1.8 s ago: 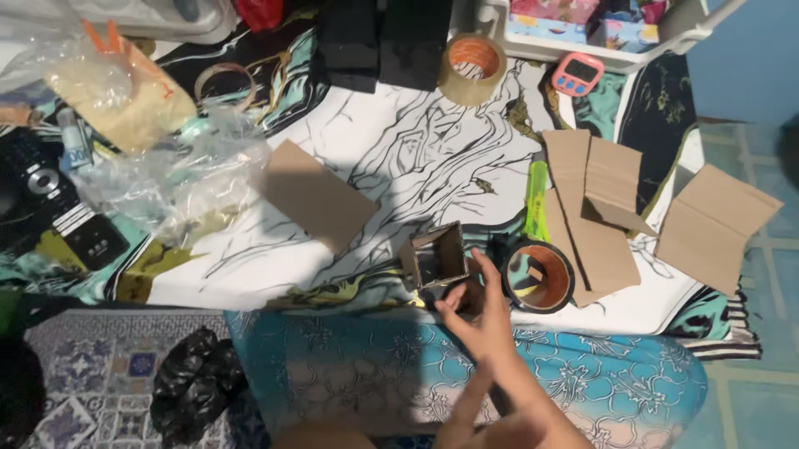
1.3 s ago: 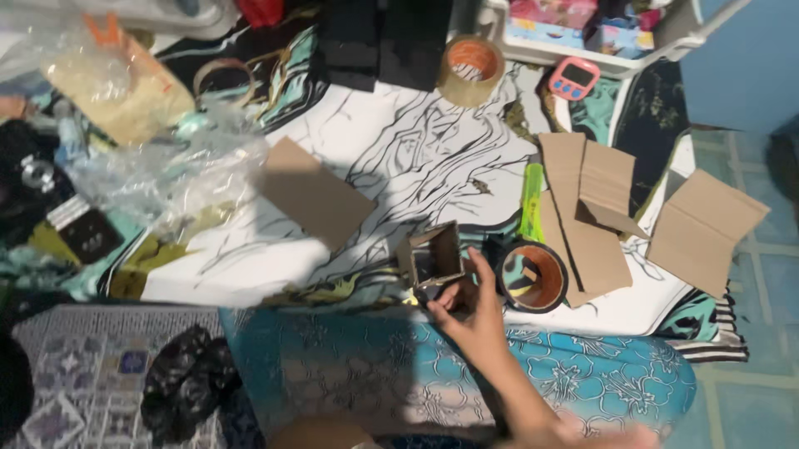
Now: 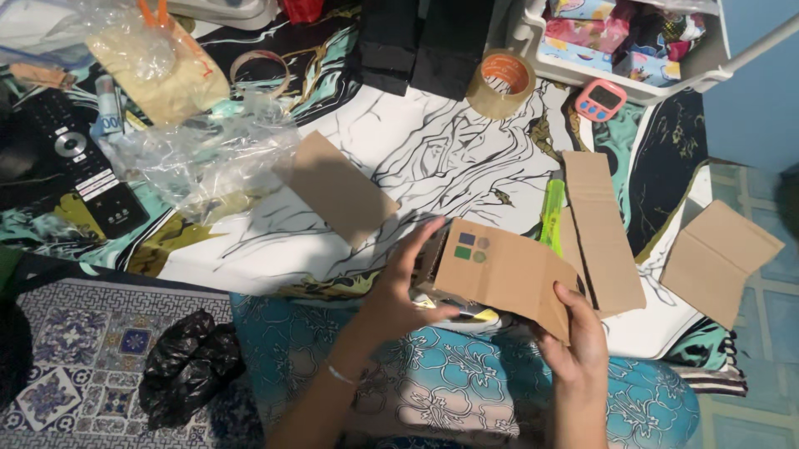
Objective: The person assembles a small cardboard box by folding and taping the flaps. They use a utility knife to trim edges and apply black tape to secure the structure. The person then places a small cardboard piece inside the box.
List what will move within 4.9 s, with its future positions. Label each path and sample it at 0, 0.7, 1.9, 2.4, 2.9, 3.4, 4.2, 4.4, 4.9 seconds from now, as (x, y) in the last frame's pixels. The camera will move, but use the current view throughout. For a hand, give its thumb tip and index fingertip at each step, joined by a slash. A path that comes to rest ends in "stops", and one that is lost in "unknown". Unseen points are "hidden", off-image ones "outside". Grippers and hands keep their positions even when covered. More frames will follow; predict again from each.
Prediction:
small open cardboard box: (428, 264) (419, 268) (428, 248) (461, 183) (452, 192) stops
cardboard piece with printed squares and circles: (504, 274) (493, 270) (499, 248) (518, 230) (521, 239) stops
green utility knife: (553, 212) (553, 212) (553, 212) (553, 212) (553, 203) (507, 305) (491, 302) stops
left hand: (455, 312)/(431, 223) (452, 299)/(433, 238) (455, 288)/(432, 225) (465, 259)/(460, 189) (466, 258)/(472, 248) (472, 258)/(471, 253) (472, 262)/(470, 253) stops
right hand: (562, 287)/(544, 278) (541, 281)/(555, 254) (514, 304)/(556, 217) (531, 266)/(575, 188) (552, 222)/(567, 210) (509, 335)/(504, 323) (493, 331)/(495, 314) stops

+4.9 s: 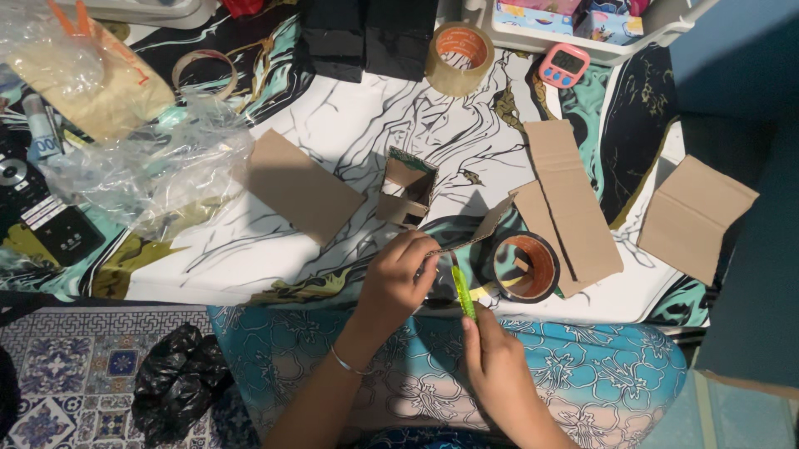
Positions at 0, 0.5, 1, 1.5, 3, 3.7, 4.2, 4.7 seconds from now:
green utility knife: (463, 293) (462, 293) (458, 290) (459, 284) (451, 280) (445, 272) stops
right hand: (467, 324)/(469, 310) (465, 323)/(469, 314) (460, 320)/(468, 308) (462, 315)/(471, 316) (451, 308)/(464, 312) (445, 300)/(457, 300) stops

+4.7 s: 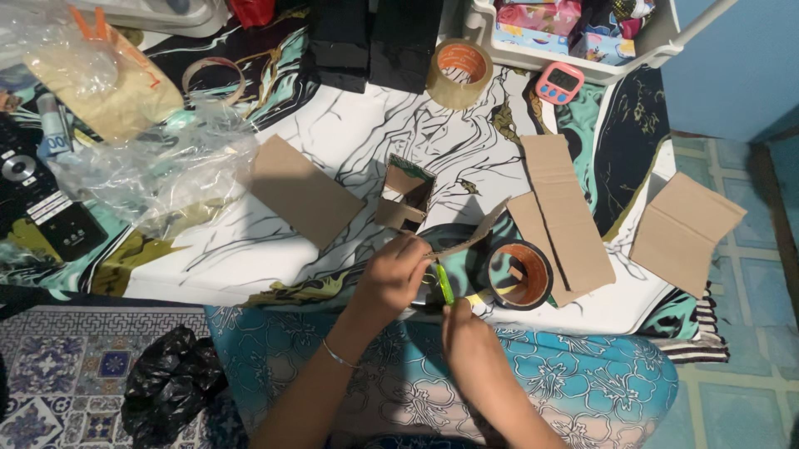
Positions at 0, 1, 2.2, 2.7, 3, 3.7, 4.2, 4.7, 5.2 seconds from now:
small open cardboard box: (406, 195) (406, 195) (406, 195) (406, 195) (406, 195) (423, 287) (421, 302) (426, 287) (426, 293)
cardboard piece with printed squares and circles: (461, 244) (434, 256) (391, 262) (397, 175) (392, 167) (388, 256) (399, 277) (382, 266) (414, 283)
green utility knife: (444, 284) (443, 289) (459, 287) (443, 269) (486, 305) stops
left hand: (426, 262)/(425, 251) (425, 259)/(425, 248) (390, 254)/(382, 239) (391, 177)/(376, 151) (375, 151)/(373, 132) (365, 259)/(371, 243) (373, 275)/(383, 261) (369, 276)/(362, 248) (414, 299)/(400, 255)
right hand: (446, 310)/(455, 319) (442, 308)/(453, 314) (459, 308)/(468, 309) (453, 306)/(470, 256) (426, 281)/(467, 225) (396, 319)/(435, 249) (404, 333)/(430, 253) (417, 322)/(437, 253) (422, 319)/(442, 251)

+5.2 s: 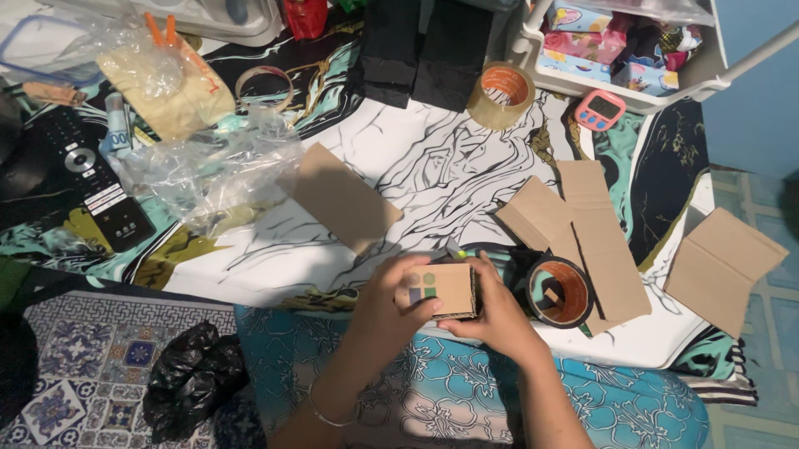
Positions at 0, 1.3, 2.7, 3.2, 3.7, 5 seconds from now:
small open cardboard box: (447, 302) (440, 305) (441, 314) (439, 314) (453, 256) (453, 256)
cardboard piece with printed squares and circles: (438, 289) (437, 290) (439, 290) (438, 290) (442, 290) (453, 276)
green utility knife: (459, 254) hidden (477, 275) (482, 341) (433, 360) (449, 337)
left hand: (437, 305)/(426, 262) (430, 327)/(416, 271) (420, 327)/(414, 272) (418, 327)/(407, 271) (406, 302)/(396, 266) (424, 298)/(412, 263)
right hand: (441, 327)/(465, 262) (440, 324)/(455, 271) (483, 320)/(492, 279) (481, 374)/(474, 338) (435, 387)/(424, 353) (452, 352)/(438, 329)

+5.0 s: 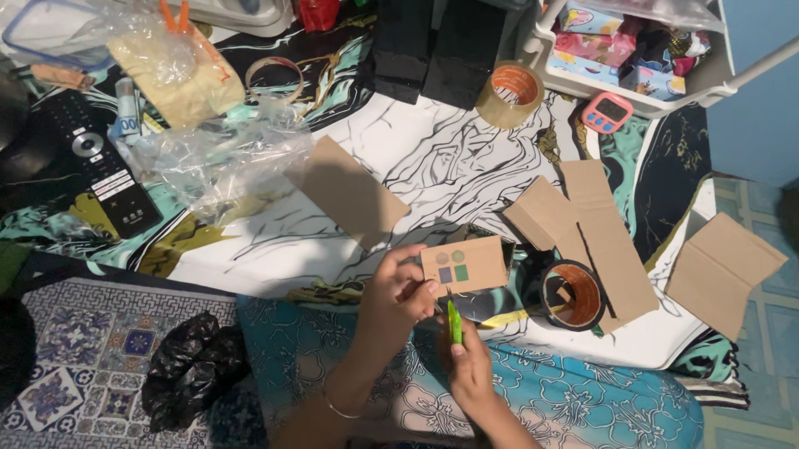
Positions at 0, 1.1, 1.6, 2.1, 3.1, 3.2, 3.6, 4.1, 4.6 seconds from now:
cardboard piece with printed squares and circles: (464, 266) (471, 279) (472, 276) (479, 283) (486, 289) (486, 290) (493, 293) (496, 297) (501, 301)
green utility knife: (456, 327) (457, 331) (459, 330) (463, 329) (469, 330) (469, 331) (472, 333) (474, 335) (477, 337)
left hand: (434, 286)/(423, 251) (437, 299)/(428, 269) (438, 298)/(436, 274) (449, 290)/(444, 305) (450, 292)/(455, 315) (450, 290)/(455, 315) (457, 297)/(457, 323) stops
right hand: (458, 342)/(443, 319) (459, 347)/(442, 321) (460, 347)/(444, 319) (464, 343)/(454, 313) (467, 343)/(457, 316) (466, 344)/(456, 319) (468, 344)/(458, 303) stops

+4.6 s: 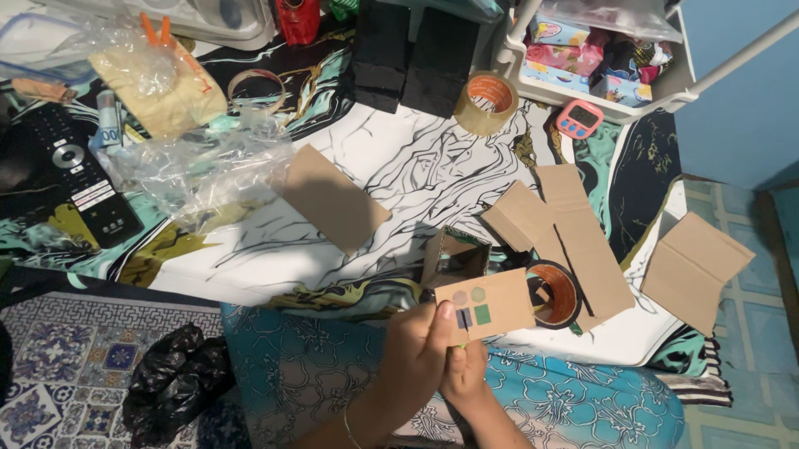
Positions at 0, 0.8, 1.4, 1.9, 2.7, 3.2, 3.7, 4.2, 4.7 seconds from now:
small open cardboard box: (456, 257) (456, 257) (456, 257) (456, 257) (456, 257) (491, 261) (462, 260) (449, 263) (463, 268)
cardboard piece with printed squares and circles: (486, 307) (496, 315) (498, 317) (502, 320) (501, 235) stops
green utility knife: (464, 343) hidden hidden hidden (526, 305) (497, 251) (482, 274) (512, 229) (503, 227)
small narrow cardboard scrap: hidden hidden hidden hidden (397, 236) (388, 218) stops
left hand: (445, 306)/(447, 331) (450, 307)/(455, 330) (450, 298)/(447, 322) (448, 299)/(452, 325) (413, 226)/(400, 233) (492, 295)/(482, 234) (456, 287)/(447, 241) (454, 302)/(439, 264) (458, 309)/(452, 286)
right hand: (459, 349)/(445, 311) (452, 339)/(440, 310) (456, 336)/(445, 307) (455, 332)/(443, 305) (507, 317)/(507, 302) (492, 293)/(520, 258) (455, 306)/(496, 247) (480, 281)/(486, 248) (479, 266)/(479, 238)

